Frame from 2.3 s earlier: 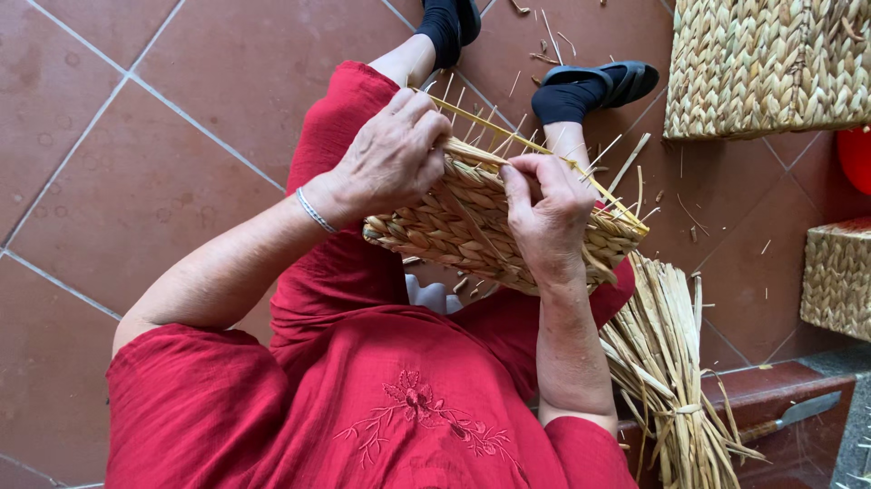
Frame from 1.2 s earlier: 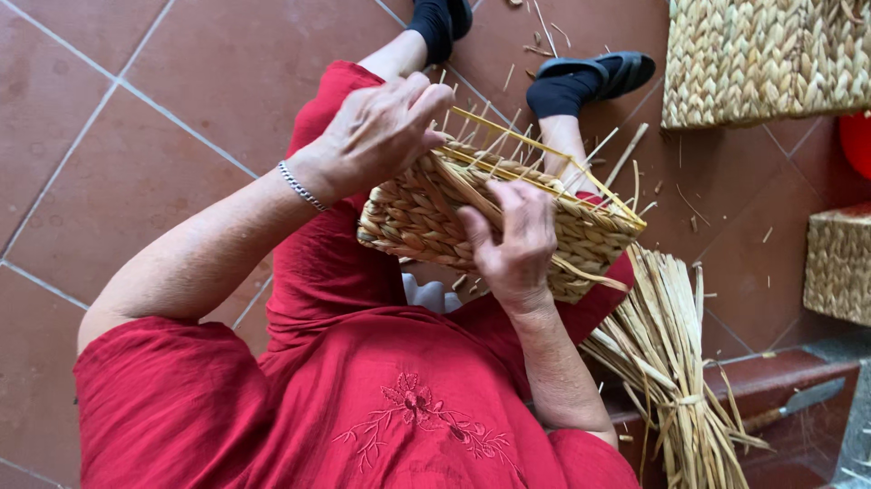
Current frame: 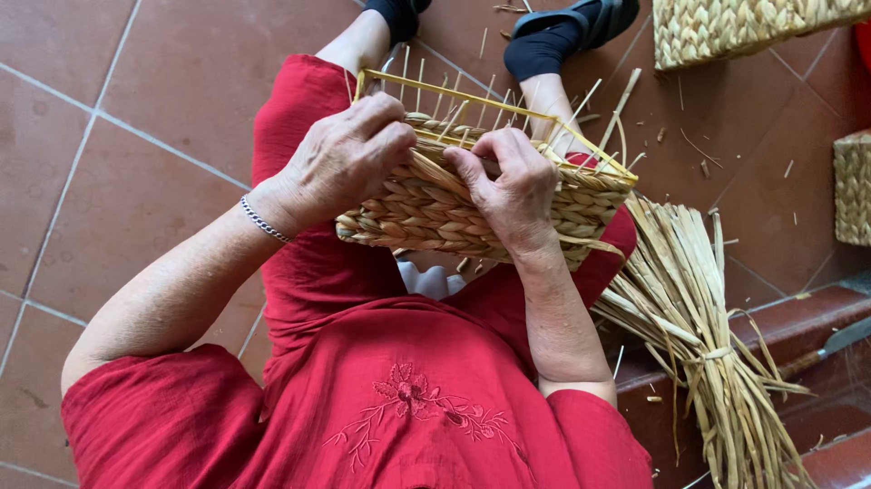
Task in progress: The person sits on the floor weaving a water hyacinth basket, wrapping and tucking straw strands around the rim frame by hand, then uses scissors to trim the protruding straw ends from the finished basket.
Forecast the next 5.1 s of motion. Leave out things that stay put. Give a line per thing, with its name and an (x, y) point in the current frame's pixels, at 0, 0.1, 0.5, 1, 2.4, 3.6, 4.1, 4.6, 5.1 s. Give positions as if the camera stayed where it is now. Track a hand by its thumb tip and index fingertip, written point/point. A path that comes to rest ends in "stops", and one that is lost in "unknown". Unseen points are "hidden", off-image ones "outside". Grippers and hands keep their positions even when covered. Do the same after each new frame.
woven water hyacinth basket with yellow rim frame: (476, 187) (476, 190) (474, 190) (477, 186) (486, 183) (502, 183) (508, 186) (515, 194) (498, 191)
left hand: (395, 154)/(401, 143) (394, 157)/(402, 144) (409, 133)/(418, 110) (419, 155)/(448, 134) (443, 133)/(440, 122) (475, 170)/(480, 152) (484, 178)/(478, 160) (485, 156)/(483, 148) (479, 153)/(477, 140)
right hand: (451, 150)/(477, 154) (455, 156)/(480, 162) (457, 177)/(476, 163) (479, 173)/(495, 160) (470, 170)/(482, 168) (515, 149)/(529, 153) (523, 148)/(534, 151) (528, 178)/(554, 195) (520, 208)/(545, 201)

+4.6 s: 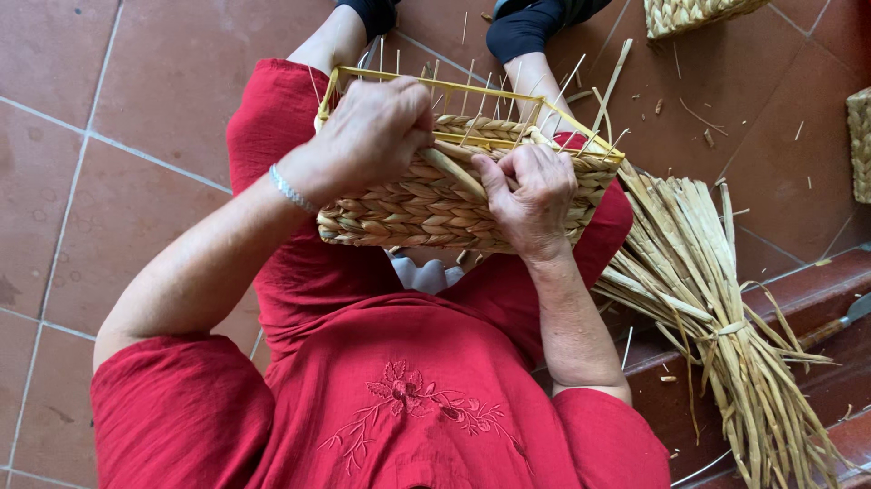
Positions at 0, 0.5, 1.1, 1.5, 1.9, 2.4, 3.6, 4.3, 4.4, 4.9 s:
woven water hyacinth basket with yellow rim frame: (460, 177) (443, 176) (507, 184) (521, 189) (518, 196) (577, 207) (526, 153) (529, 165) stops
long tan straw strand: hidden hidden hidden hidden hidden (720, 243) (626, 168) (611, 176) (615, 184) (559, 167)
left hand: (423, 138)/(418, 128) (421, 136)/(419, 122) (462, 142)/(470, 105) (468, 173)/(467, 152) (443, 192)/(444, 181) (514, 185)/(515, 179) (477, 176)/(490, 143) (504, 139)/(523, 118) (508, 141)/(526, 122) (524, 147)/(508, 134)
right hand: (472, 158)/(503, 174) (465, 192)/(491, 182) (550, 252)/(568, 251) (669, 263)/(670, 261) (704, 263)/(706, 263) (734, 249)/(746, 241) (501, 130)/(526, 136) (546, 194)/(560, 183) (557, 193)/(568, 183) (577, 127)/(586, 125)

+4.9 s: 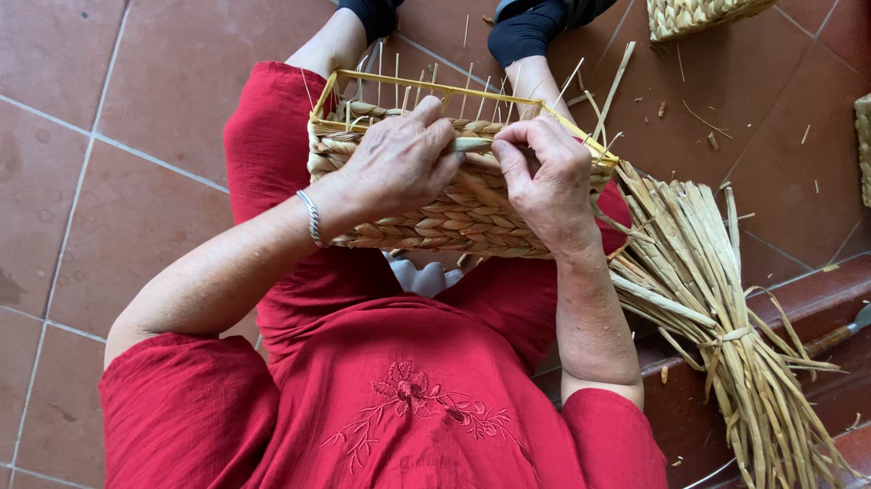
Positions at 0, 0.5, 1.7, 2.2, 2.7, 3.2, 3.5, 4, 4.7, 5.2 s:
woven water hyacinth basket with yellow rim frame: (456, 174) (460, 175) (452, 175) (447, 182) (448, 155) (442, 118) (441, 101) (440, 84) (457, 108) (462, 112)
long tan straw strand: (493, 177) (491, 199) (509, 214) (529, 216) (586, 156) (566, 10) outside outside (543, 132) (563, 142)
left hand: (458, 158)/(442, 144) (454, 163)/(467, 95) (448, 134)/(454, 134) (440, 162)/(455, 152) (436, 171)/(465, 154) outside (440, 82)/(454, 84) (442, 90)/(462, 96) (462, 87)/(461, 93) (462, 96)/(484, 91)
right hand: (498, 138)/(505, 137) (488, 129)/(498, 129) (534, 202)/(543, 202) (511, 233)/(514, 204) (486, 152)/(493, 147) (463, 110)/(517, 64) (459, 91)/(477, 75) (434, 101)/(453, 65) (468, 114)/(505, 85) (500, 117)/(504, 109)

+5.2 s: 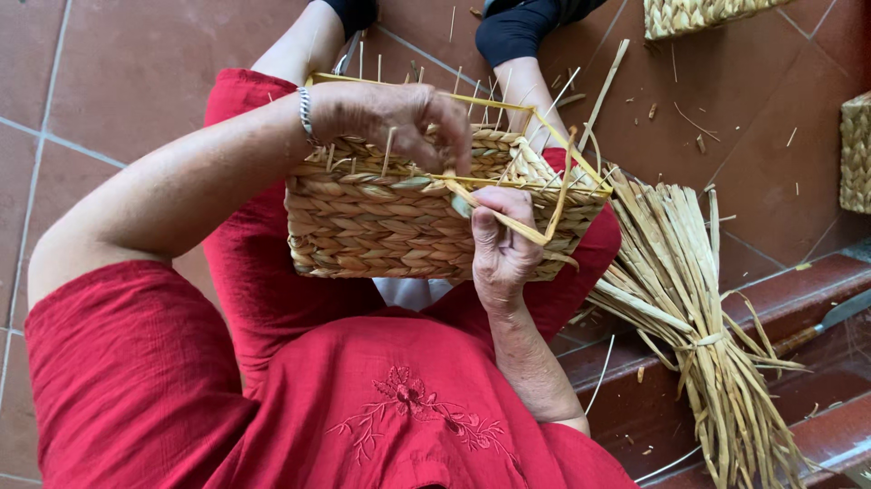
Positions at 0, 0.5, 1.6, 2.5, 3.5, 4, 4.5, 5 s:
woven water hyacinth basket with yellow rim frame: (438, 193) (438, 193) (448, 213) (457, 218) (466, 233) (471, 248) (474, 270) (458, 277)
long tan straw strand: (539, 238) (535, 232) (466, 140) (445, 100) (554, 155) (545, 170) (555, 204) (525, 207)
left hand: (439, 170)/(462, 165) (431, 128)/(448, 97) (453, 184)/(486, 135) (487, 196)/(473, 197) (504, 217)/(506, 208) (503, 239)/(493, 230) (498, 244)/(497, 238) (436, 255)/(457, 236)
right hand: (476, 208)/(481, 198) (471, 220)/(489, 206) (457, 236)/(476, 227) (469, 243)/(480, 236) (490, 254)/(515, 229) (495, 275)/(520, 265) (509, 286)/(535, 271) (505, 245)/(509, 240)

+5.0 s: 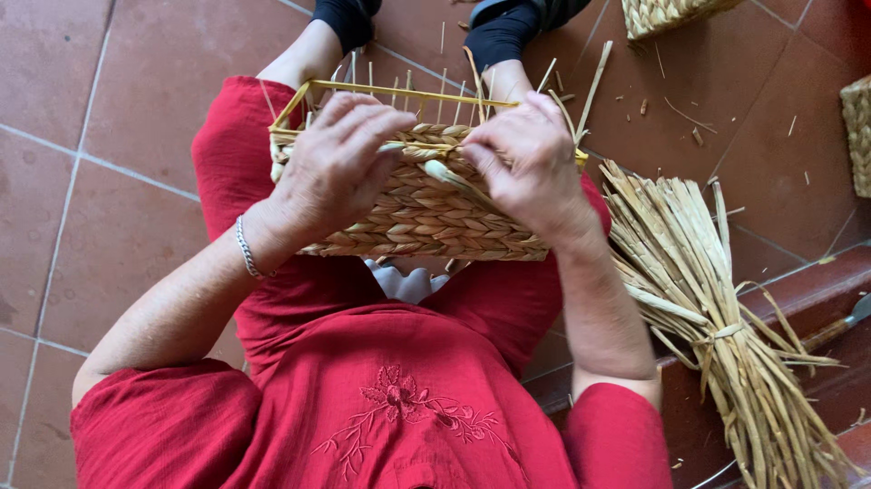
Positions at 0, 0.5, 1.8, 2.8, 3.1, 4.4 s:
woven water hyacinth basket with yellow rim frame: (419, 179) (395, 182) (408, 187) (406, 191) (409, 191) (421, 198)
long tan straw strand: (479, 92) hidden (593, 232) (496, 200) (490, 170) (503, 184)
left hand: (394, 155)/(408, 119) (410, 156)/(398, 148) (450, 156)/(458, 148) (471, 188)/(466, 153) (450, 192)/(452, 179) (462, 188)/(493, 171)
right hand: (467, 146)/(471, 140) (437, 181)/(419, 159) (712, 272)/(720, 275) (505, 166)/(514, 165) (480, 165)/(511, 171) (503, 197)/(520, 190)

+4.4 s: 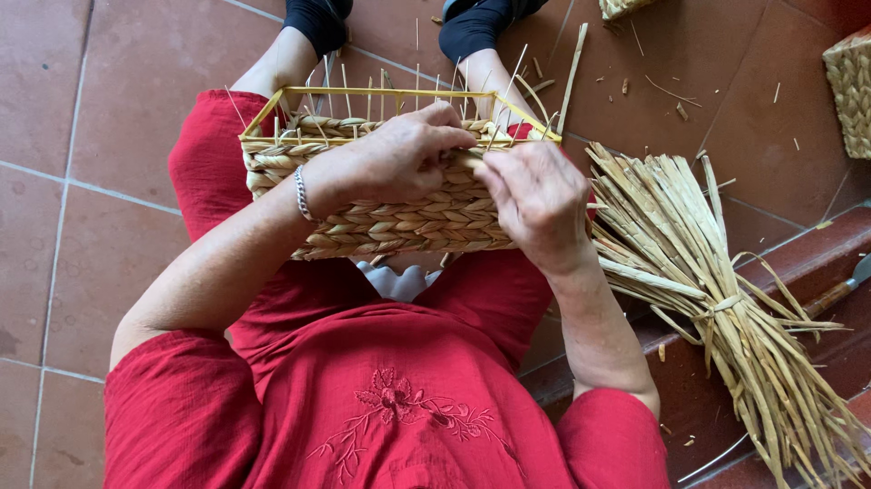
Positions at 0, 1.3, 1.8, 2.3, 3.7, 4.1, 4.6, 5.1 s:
woven water hyacinth basket with yellow rim frame: (397, 179) (403, 175) (406, 177) (409, 175) (475, 189) (442, 196) (423, 181) (408, 172)
long tan straw strand: (479, 158) (493, 159) (504, 157) (524, 165) (514, 246) (484, 224) (545, 214) (532, 183)
left hand: (440, 167)/(470, 146) (465, 130)/(463, 119) (472, 155)/(493, 136) (494, 158)/(496, 132) (460, 181)/(459, 177) (423, 158)/(417, 161) (483, 161)/(488, 122) (487, 188)/(514, 162)
right hand: (480, 170)/(495, 160) (506, 162)/(518, 164) (513, 176)/(522, 162) (532, 136)/(545, 133) (537, 258)/(546, 271) (513, 242)/(525, 250) (596, 253)/(602, 259) (546, 199)/(564, 202)

